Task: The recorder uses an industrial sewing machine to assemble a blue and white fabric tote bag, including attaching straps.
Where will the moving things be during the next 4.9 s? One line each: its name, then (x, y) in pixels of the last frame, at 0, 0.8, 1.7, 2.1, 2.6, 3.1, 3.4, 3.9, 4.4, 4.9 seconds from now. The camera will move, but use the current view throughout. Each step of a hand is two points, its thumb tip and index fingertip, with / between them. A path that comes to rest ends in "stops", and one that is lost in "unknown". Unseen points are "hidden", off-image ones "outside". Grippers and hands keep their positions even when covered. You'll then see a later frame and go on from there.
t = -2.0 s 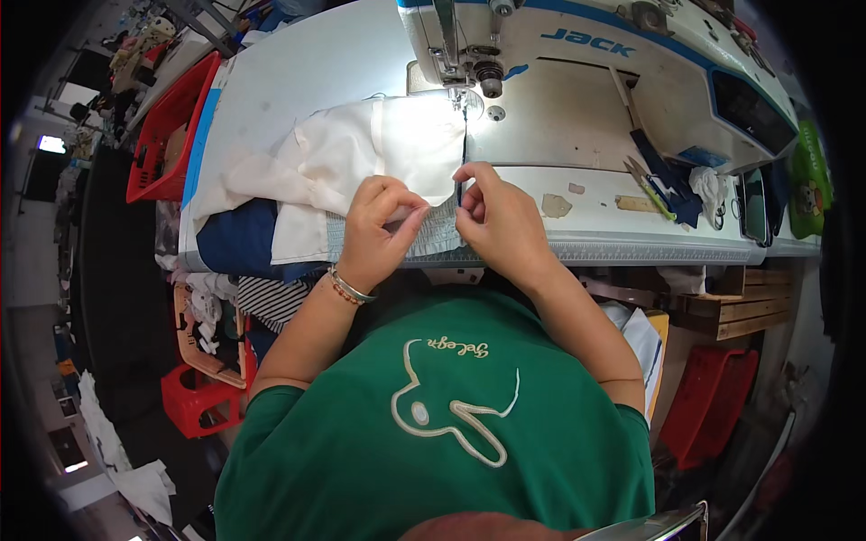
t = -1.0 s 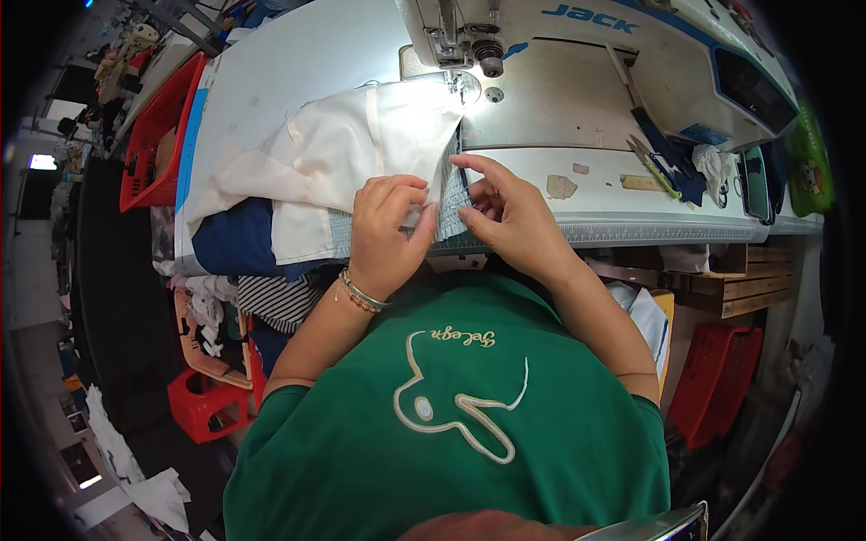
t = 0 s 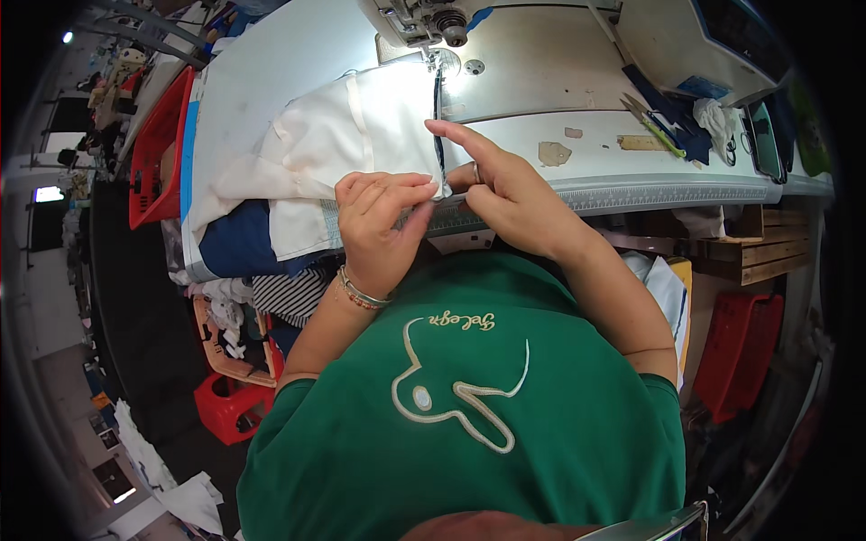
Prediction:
blue and white fabric piece with straps: (325, 165) (302, 163) (311, 156) (314, 161) (316, 151) (318, 130) (314, 123) (302, 100) (305, 110) (305, 115)
left hand: (427, 201)/(427, 190) (402, 180)/(397, 174) (438, 162)/(446, 131) (451, 168)/(456, 137) (448, 163)/(453, 133) (428, 147)/(444, 122) (426, 141)/(438, 111) (421, 117)/(424, 102) (417, 130)/(427, 111) (422, 154)/(439, 116)
right hand: (476, 191)/(432, 122) (426, 172)/(409, 160) (468, 206)/(455, 201) (479, 210)/(471, 199) (474, 201)/(464, 191) (463, 165)/(457, 155) (451, 143)/(449, 137) (443, 119)/(446, 114) (467, 123)/(447, 106) (472, 130)/(449, 109)

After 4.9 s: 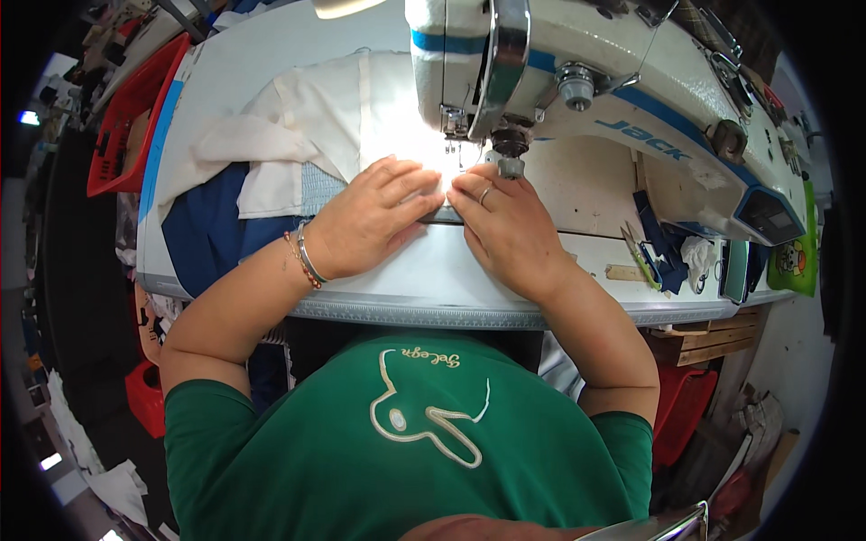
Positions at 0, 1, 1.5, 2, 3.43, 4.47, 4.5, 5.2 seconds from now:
blue and white fabric piece with straps: (298, 156) (288, 128) (285, 124) (280, 121) (233, 210) (210, 203) (217, 193) (248, 211)
left hand: (412, 230)/(442, 199) (414, 185)/(433, 158) (415, 173)/(431, 148) (417, 159)/(438, 140) (222, 537)/(248, 538) (217, 259)/(209, 252) (241, 234)/(230, 227) (247, 177)/(219, 161)
right hand: (470, 220)/(454, 194) (471, 194)/(476, 196) (468, 186)/(464, 164) (477, 176)/(484, 176) (344, 248)/(334, 245) (253, 191)/(252, 160) (240, 187)/(241, 155) (229, 91)/(227, 97)

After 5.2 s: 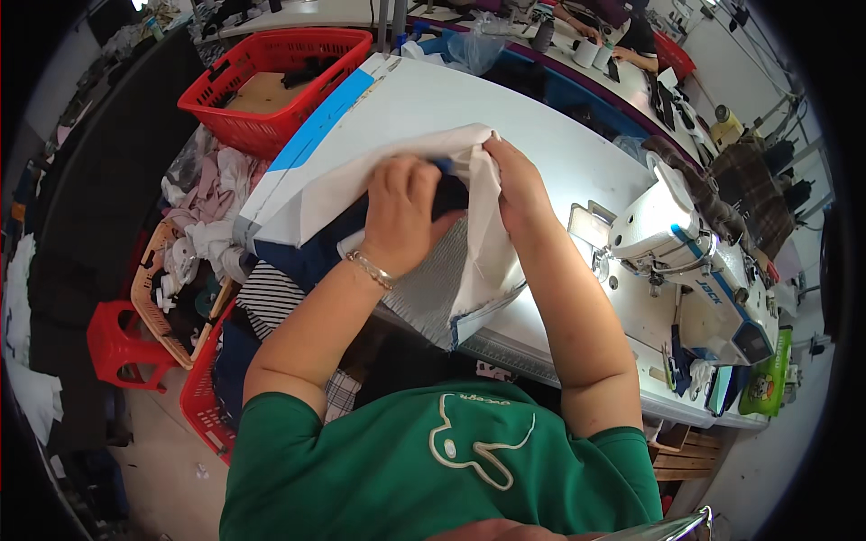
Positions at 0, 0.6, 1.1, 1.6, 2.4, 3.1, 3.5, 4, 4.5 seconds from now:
blue and white fabric piece with straps: (433, 237) (354, 148) (436, 203) (429, 232) (496, 300) (490, 315) (455, 236) (468, 245) (511, 270)
left hand: (444, 208)/(438, 181) (204, 62)/(211, 61) (376, 230)/(383, 222) (361, 111)/(362, 96) (438, 192)/(447, 193) (504, 291)/(499, 282) (429, 176)/(424, 173) (408, 213)/(404, 192) (554, 258)/(569, 229)
right hand: (482, 136)/(462, 134) (528, 106)/(516, 97) (508, 207)/(512, 183) (518, 261)/(503, 282) (586, 365)/(620, 367) (571, 363)/(596, 355) (533, 108)/(541, 73) (489, 318)/(495, 288) (559, 317)/(569, 290)

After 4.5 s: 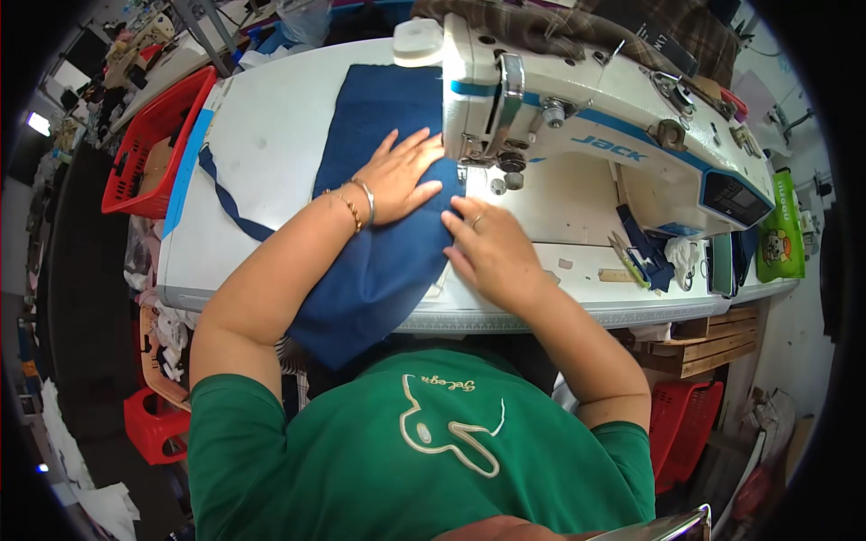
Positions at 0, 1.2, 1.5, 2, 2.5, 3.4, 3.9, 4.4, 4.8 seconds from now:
blue and white fabric piece with straps: (379, 223) (383, 235) (384, 235) (389, 232) (372, 210) (365, 228) (390, 242) (387, 241) (392, 230)
left hand: (432, 187)/(440, 149) (438, 200)/(445, 176) (440, 197)/(446, 173) (436, 192)/(443, 171) (277, 294)/(255, 273) (259, 257)/(281, 242) (275, 302)/(290, 284) (288, 322)/(281, 318) (335, 351)/(318, 329)
right hand: (450, 252)/(448, 218) (469, 233)/(456, 201) (466, 230)/(459, 195) (469, 228)/(461, 196) (467, 270)/(455, 247) (421, 305)/(416, 275) (455, 296)/(434, 283) (510, 387)/(506, 381) (545, 363)/(547, 340)

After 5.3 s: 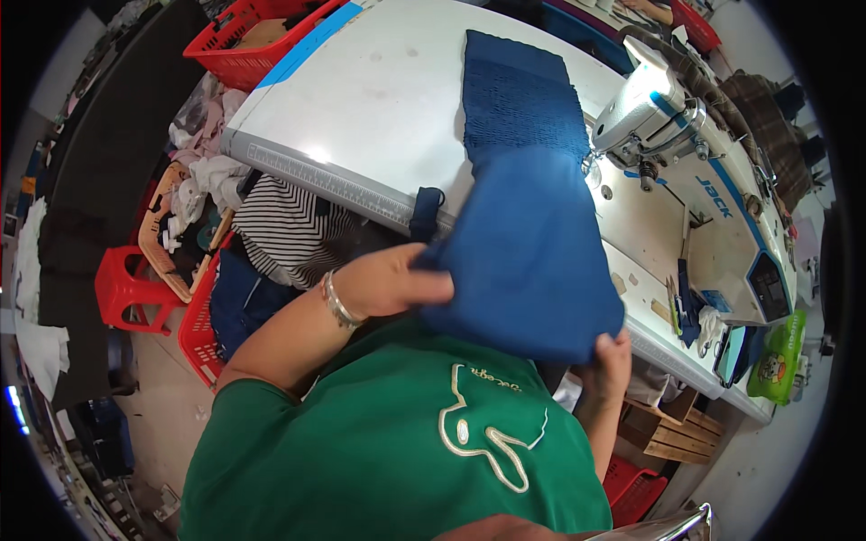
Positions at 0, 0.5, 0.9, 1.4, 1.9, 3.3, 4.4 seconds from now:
blue and white fabric piece with straps: (525, 210) (508, 206) (508, 182) (508, 183) (510, 177) (508, 181) (508, 192)
left hand: (452, 295)/(486, 275) (418, 186)/(415, 169) (487, 97)/(499, 82) (445, 144)/(433, 145) (446, 139)/(443, 122) (478, 155)/(493, 107) (520, 153)/(510, 130)
right hand: (586, 336)/(579, 302) (532, 332)/(530, 305) (499, 322)/(499, 307) (499, 326)/(497, 321) (530, 241)/(552, 204) (535, 265)/(548, 223) (539, 266)/(550, 223)

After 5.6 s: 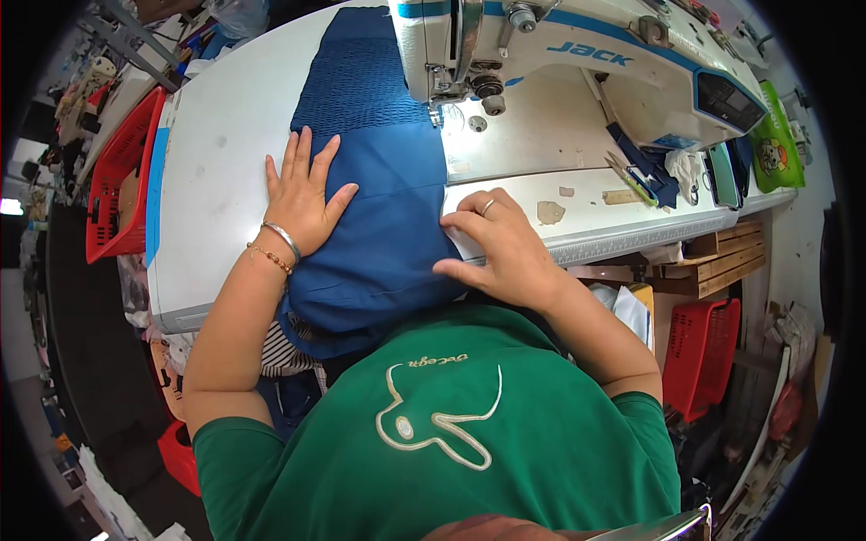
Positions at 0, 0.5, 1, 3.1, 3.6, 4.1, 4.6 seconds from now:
blue and white fabric piece with straps: (372, 189) (375, 189) (375, 187) (372, 175) stops
right hand: (451, 253)/(451, 229) (448, 257)/(441, 227) (447, 244)/(441, 214) (458, 269)/(446, 219) (452, 267)/(445, 217) (446, 222)/(438, 173) (443, 189)/(438, 147)

